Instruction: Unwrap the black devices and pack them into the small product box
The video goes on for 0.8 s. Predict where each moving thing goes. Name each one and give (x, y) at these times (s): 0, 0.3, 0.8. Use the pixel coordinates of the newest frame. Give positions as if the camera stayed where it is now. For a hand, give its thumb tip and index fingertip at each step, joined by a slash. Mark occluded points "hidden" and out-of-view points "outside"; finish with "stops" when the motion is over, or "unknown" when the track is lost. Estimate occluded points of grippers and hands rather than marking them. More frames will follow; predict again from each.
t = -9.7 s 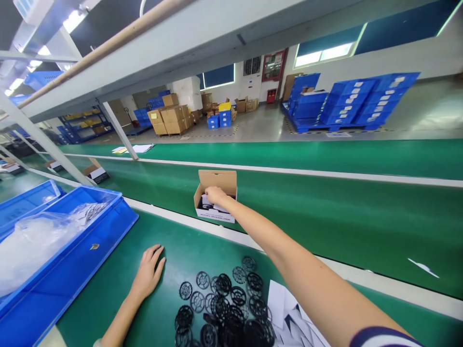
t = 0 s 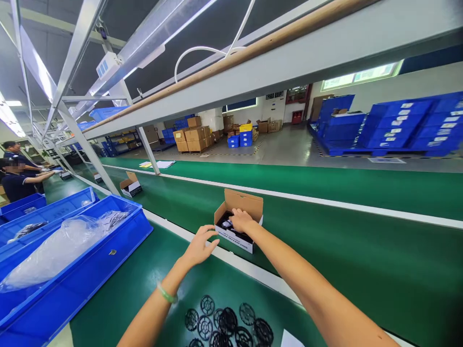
white wrapped packet: (228, 225) (234, 226) (247, 226)
left hand: (218, 241)/(220, 234) (210, 288)/(215, 280) (161, 339)/(168, 321)
right hand: (229, 224)/(229, 220) (235, 224)/(236, 221) (244, 224)/(244, 222)

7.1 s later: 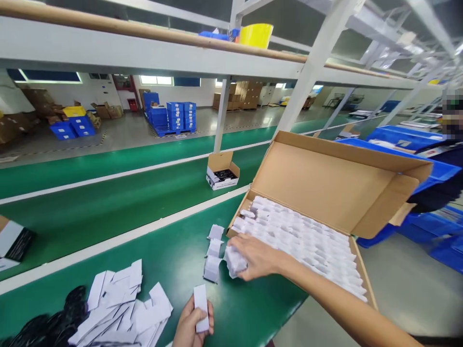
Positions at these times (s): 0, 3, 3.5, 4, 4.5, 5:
white wrapped packet: (235, 260) hidden hidden (202, 232) (133, 195) (150, 205)
left hand: (209, 311)/(208, 309) (98, 212)/(107, 212) (118, 209)/(126, 209) (136, 206)/(135, 205) (143, 222)/(143, 211) (78, 294)/(82, 277)

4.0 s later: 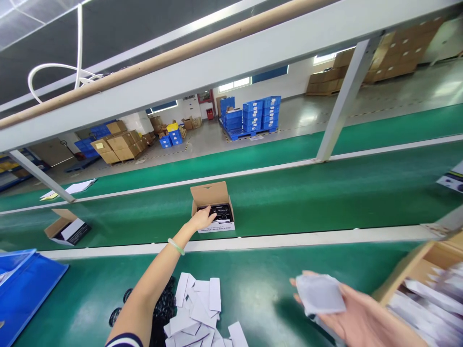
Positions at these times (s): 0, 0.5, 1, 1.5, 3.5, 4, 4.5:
white wrapped packet: (320, 294) (214, 203) (228, 216) hidden hidden hidden hidden
left hand: (215, 214)/(214, 212) (222, 234)/(222, 221) (171, 281)/(173, 266) (154, 286)/(156, 275) (120, 219)/(119, 223) (140, 217)/(139, 218) (149, 231)/(150, 229)
right hand: (327, 270)/(299, 267) (216, 203)/(213, 199) (232, 211)/(230, 212) (220, 317)/(201, 289) unknown

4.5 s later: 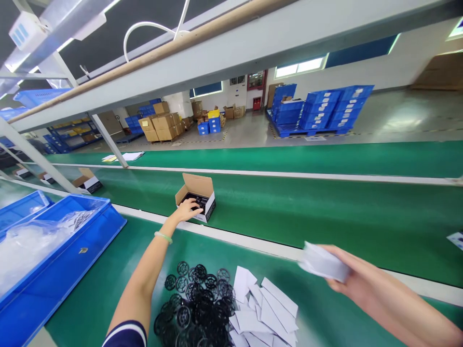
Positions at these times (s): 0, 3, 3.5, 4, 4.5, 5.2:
left hand: (201, 209)/(200, 208) (280, 219)/(275, 218) (353, 282)/(346, 279) outside outside outside

